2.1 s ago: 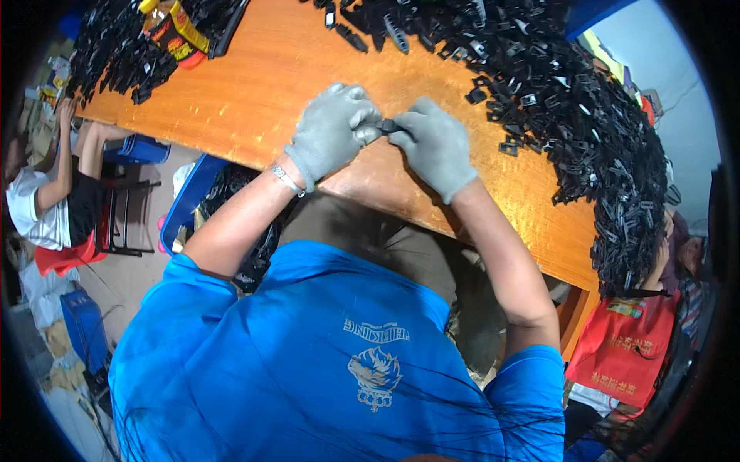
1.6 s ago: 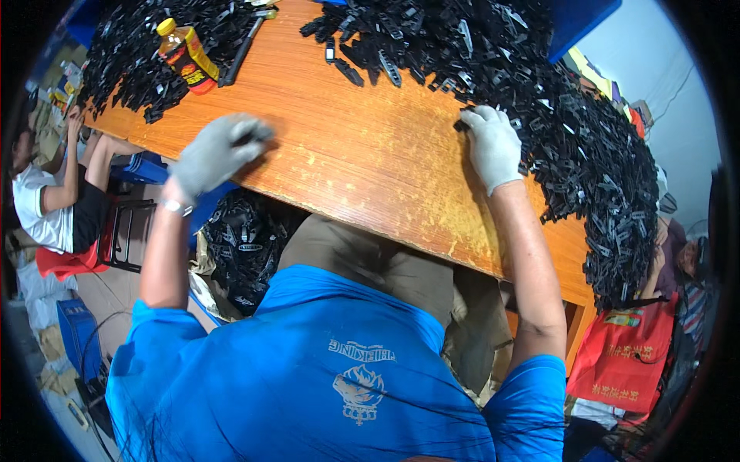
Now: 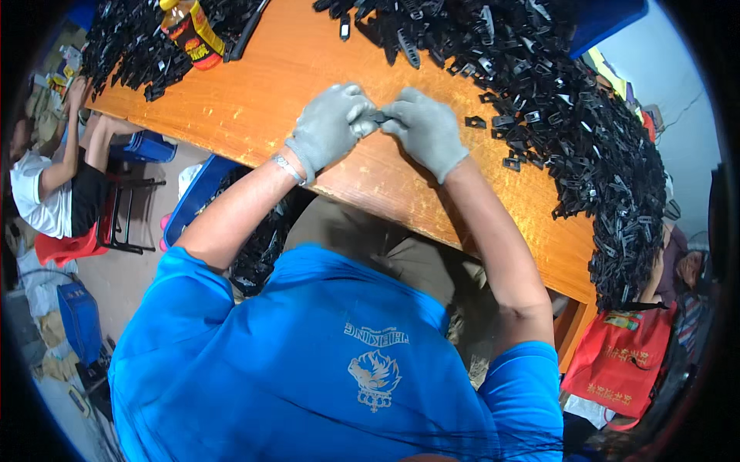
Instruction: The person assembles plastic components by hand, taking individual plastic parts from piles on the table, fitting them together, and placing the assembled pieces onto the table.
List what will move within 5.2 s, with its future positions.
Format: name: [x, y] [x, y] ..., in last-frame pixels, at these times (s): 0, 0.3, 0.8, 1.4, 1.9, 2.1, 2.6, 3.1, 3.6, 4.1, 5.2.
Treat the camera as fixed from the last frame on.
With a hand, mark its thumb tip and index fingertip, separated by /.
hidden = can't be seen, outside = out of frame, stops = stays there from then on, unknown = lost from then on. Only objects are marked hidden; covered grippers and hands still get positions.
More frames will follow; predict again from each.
long black plastic clip body: [375, 117] [291, 157] hidden hidden hidden hidden hidden hidden hidden hidden hidden
small black plastic clip piece: [385, 117] [302, 159] hidden hidden hidden hidden hidden hidden hidden hidden hidden
long black plastic clip body: [345, 27] [345, 27] [361, 57] [381, 96] [375, 109] [374, 109] hidden hidden hidden hidden hidden
small black plastic clip piece: [475, 121] [475, 121] [466, 127] [451, 138] [393, 106] [383, 110] hidden hidden hidden hidden hidden
long black plastic clip body: hidden hidden hidden [372, 36] [372, 36] [372, 36] [372, 36] [379, 77] [386, 122] [386, 135] [379, 125]
small black plastic clip piece: [511, 164] [511, 164] [511, 164] [511, 164] [511, 164] [511, 164] [503, 159] [496, 153] [441, 157] [402, 134] [389, 126]
left hand: [374, 126]/[371, 118] [271, 152]/[279, 142] [362, 40]/[370, 27] [369, 106]/[363, 97] [360, 115]/[359, 105] [364, 113]/[364, 104] [255, 141]/[264, 131] [370, 42]/[374, 32] [372, 124]/[377, 103] [368, 134]/[369, 128] [376, 133]/[374, 123]
right hand: [385, 129]/[389, 121] [425, 143]/[426, 131] [473, 135]/[467, 123] [455, 144]/[455, 136] [396, 114]/[397, 102] [386, 114]/[388, 107] [504, 163]/[501, 150] [491, 160]/[493, 147] [442, 164]/[445, 157] [400, 143]/[405, 136] [391, 137]/[396, 130]

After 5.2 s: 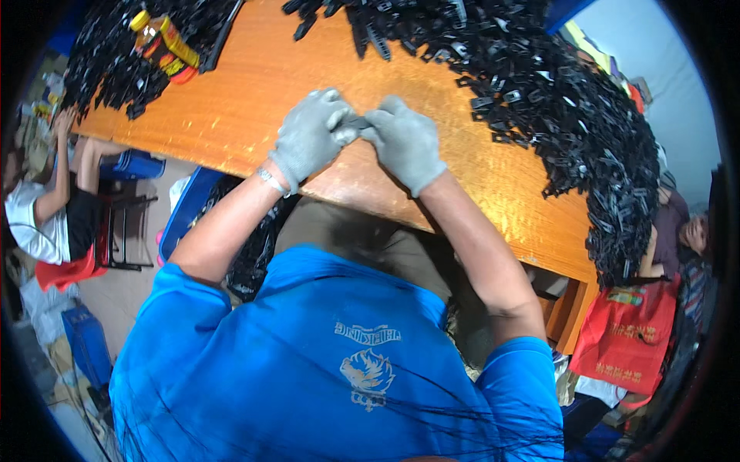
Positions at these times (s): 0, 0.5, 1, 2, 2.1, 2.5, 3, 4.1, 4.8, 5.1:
long black plastic clip body: [360, 38] [360, 38] [364, 47] [363, 96] [354, 104] [309, 118] [313, 117] hidden hidden hidden
small black plastic clip piece: hidden hidden [458, 120] [425, 147] [426, 149] [427, 150] [430, 153] hidden hidden hidden
long glossy plastic clip body: [379, 42] [379, 42] [379, 42] [379, 42] [379, 42] [379, 42] [379, 42] [379, 42] [366, 112] [358, 112]
small black plastic clip piece: hidden hidden [420, 105] [420, 105] [420, 105] [420, 105] [420, 105] [417, 106] [409, 134] [380, 114]
left hand: [354, 131]/[351, 122] [218, 152]/[227, 142] [353, 51]/[368, 33] [355, 96]/[350, 90] [343, 104]/[340, 98] [301, 131]/[306, 124] [314, 134]/[303, 119] [281, 120]/[287, 94] [354, 111]/[353, 104] [341, 116]/[341, 106]
right hand: [369, 134]/[373, 126] [498, 128]/[497, 111] [470, 124]/[466, 115] [423, 151]/[424, 140] [424, 155]/[425, 145] [427, 158]/[428, 147] [432, 161]/[434, 152] [420, 115]/[415, 108] [416, 134]/[412, 132] [375, 124]/[379, 116]

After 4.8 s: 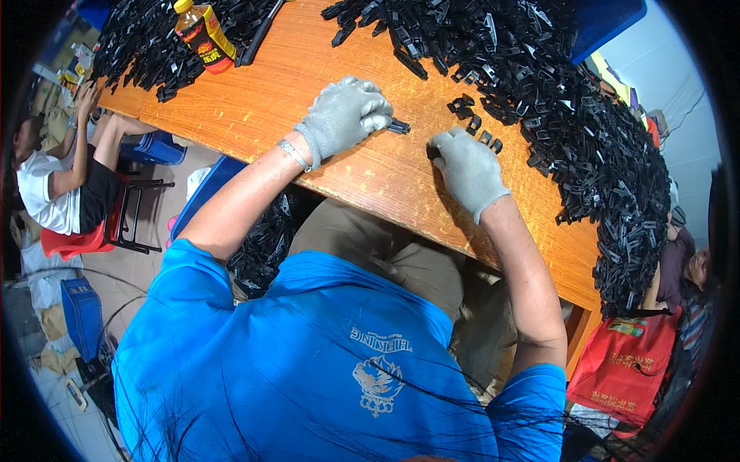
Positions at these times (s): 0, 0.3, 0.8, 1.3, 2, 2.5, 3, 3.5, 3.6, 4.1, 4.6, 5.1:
long glossy plastic clip body: [394, 125] [387, 125] [365, 126] hidden hidden hidden hidden hidden hidden hidden hidden hidden
small black plastic clip piece: [434, 150] [408, 128] [373, 125] hidden hidden hidden hidden hidden hidden hidden hidden hidden
long black plastic clip body: [410, 64] [410, 64] [410, 64] [410, 64] [400, 105] [391, 109] [322, 144] hidden hidden hidden hidden hidden
small black plastic clip piece: [459, 110] [459, 110] [459, 110] [459, 112] [440, 122] [409, 107] [335, 148] hidden hidden hidden hidden hidden
long black plastic clip body: hidden hidden hidden hidden hidden hidden hidden [410, 60] [410, 60] [401, 96] [386, 143] [388, 146]
small black plastic clip piece: hidden hidden hidden hidden [455, 100] [455, 100] [455, 100] [453, 106] [453, 108] [452, 126] [435, 155] [432, 153]
left hand: [383, 123]/[383, 116] [370, 126]/[371, 116] [353, 131]/[351, 122] [385, 80]/[393, 64] [390, 118]/[391, 103] [377, 115]/[379, 105] [306, 146]/[309, 136] [402, 67]/[409, 55] [408, 62]/[410, 52] [381, 98]/[384, 97] [362, 139]/[364, 134] [363, 144]/[366, 131]
right hand: [441, 151]/[437, 149] [403, 137]/[407, 130] [372, 135]/[379, 130] [466, 122]/[464, 110] [439, 129]/[444, 124] [410, 115]/[409, 105] [376, 146]/[375, 134] [460, 106]/[455, 97] [466, 107]/[459, 105] [457, 135]/[459, 125] [441, 179]/[441, 172] [427, 162]/[436, 156]

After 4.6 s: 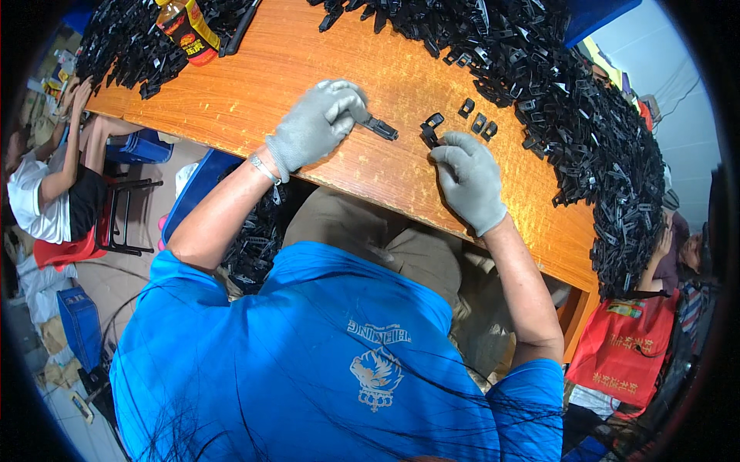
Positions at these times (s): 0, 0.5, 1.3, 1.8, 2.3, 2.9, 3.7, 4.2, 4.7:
long black plastic clip body: [379, 127] [381, 130] [288, 181] hidden hidden hidden hidden hidden hidden
small black plastic clip piece: [430, 137] [426, 136] [300, 187] hidden hidden hidden hidden hidden hidden
long black plastic clip body: hidden hidden hidden hidden [401, 63] [386, 58] [359, 94] [380, 163] [382, 146]
small black plastic clip piece: [434, 120] [434, 120] hidden hidden hidden [428, 139] [422, 133] [397, 128] [411, 135]
left hand: [354, 124]/[356, 119] [355, 129]/[357, 115] [265, 172]/[275, 156] [409, 33]/[418, 1] [396, 77]/[411, 53] [394, 70]/[399, 45] [370, 108]/[374, 79] [379, 162]/[405, 120] [383, 142]/[394, 126]
right hand: [437, 162]/[437, 155] [422, 145]/[431, 139] [380, 144]/[384, 135] [422, 136]/[421, 124] [438, 151]/[434, 143] [435, 145]/[436, 141] [423, 141]/[425, 130] [387, 138]/[386, 114] [402, 141]/[405, 126]

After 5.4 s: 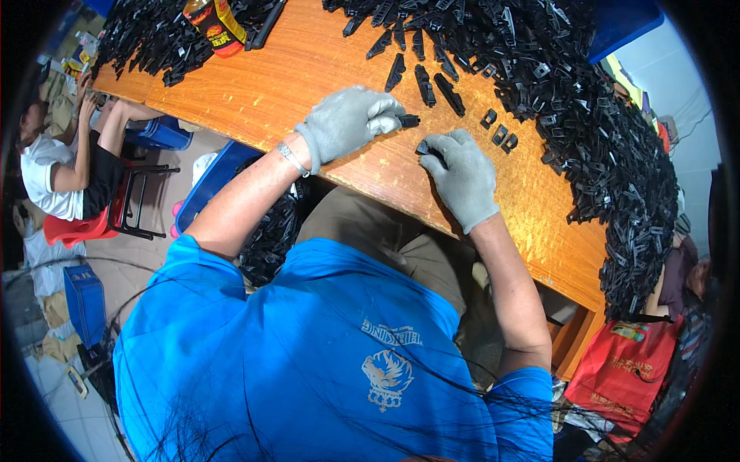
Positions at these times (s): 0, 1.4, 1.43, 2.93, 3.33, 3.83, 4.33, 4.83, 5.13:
long black plastic clip body: [424, 84] [424, 84] [424, 84] [414, 133] hidden hidden hidden hidden hidden
long black plastic clip body: [394, 73] [394, 73] [394, 73] [394, 73] [394, 73] [393, 69] [413, 120] [404, 116] [411, 112]
small black plastic clip piece: [489, 119] hidden hidden [421, 134] hidden hidden hidden hidden hidden
small black plastic clip piece: [499, 135] [499, 135] [499, 135] [499, 135] [496, 132] [493, 128] [446, 144] [422, 119] [421, 113]
left hand: [395, 127]/[397, 116] [371, 109]/[383, 88] [386, 104]/[397, 84] [407, 140]/[404, 130] [290, 143]/[299, 132] [381, 83]/[383, 65] [393, 129]/[399, 112] [391, 129]/[389, 119] [393, 123]/[390, 115]
right hand: [424, 158]/[428, 149] [485, 114]/[495, 116] [483, 112]/[495, 115] [423, 144]/[427, 144] [492, 138]/[486, 131] [487, 132]/[486, 124] [446, 149]/[447, 140] [428, 126]/[428, 117] [427, 120]/[425, 113]

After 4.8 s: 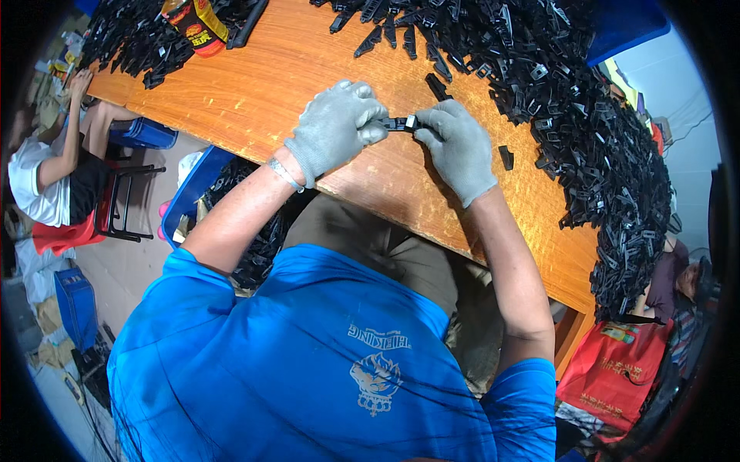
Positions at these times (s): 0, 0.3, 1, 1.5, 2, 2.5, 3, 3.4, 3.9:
long black plastic clip body: [438, 89] [438, 89] [438, 89] [438, 89] [446, 98] [428, 140] [415, 134] hidden hidden
small black plastic clip piece: [506, 157] [506, 157] [506, 157] [509, 158] [496, 167] [455, 146] [433, 137] hidden hidden
left hand: [379, 133]/[377, 122] [382, 126]/[378, 118] [385, 126]/[382, 114] [341, 112]/[349, 91] [442, 117]/[432, 100] [421, 144]/[424, 128] [402, 141]/[400, 128] [259, 133]/[271, 120] [428, 66]/[438, 53]
right hand: [418, 130]/[418, 119] [417, 123]/[415, 115] [399, 125]/[401, 117] [500, 160]/[506, 146] [500, 174]/[496, 165] [452, 155]/[454, 145] [420, 150]/[423, 141] [507, 109]/[514, 96] [496, 107]/[498, 87]

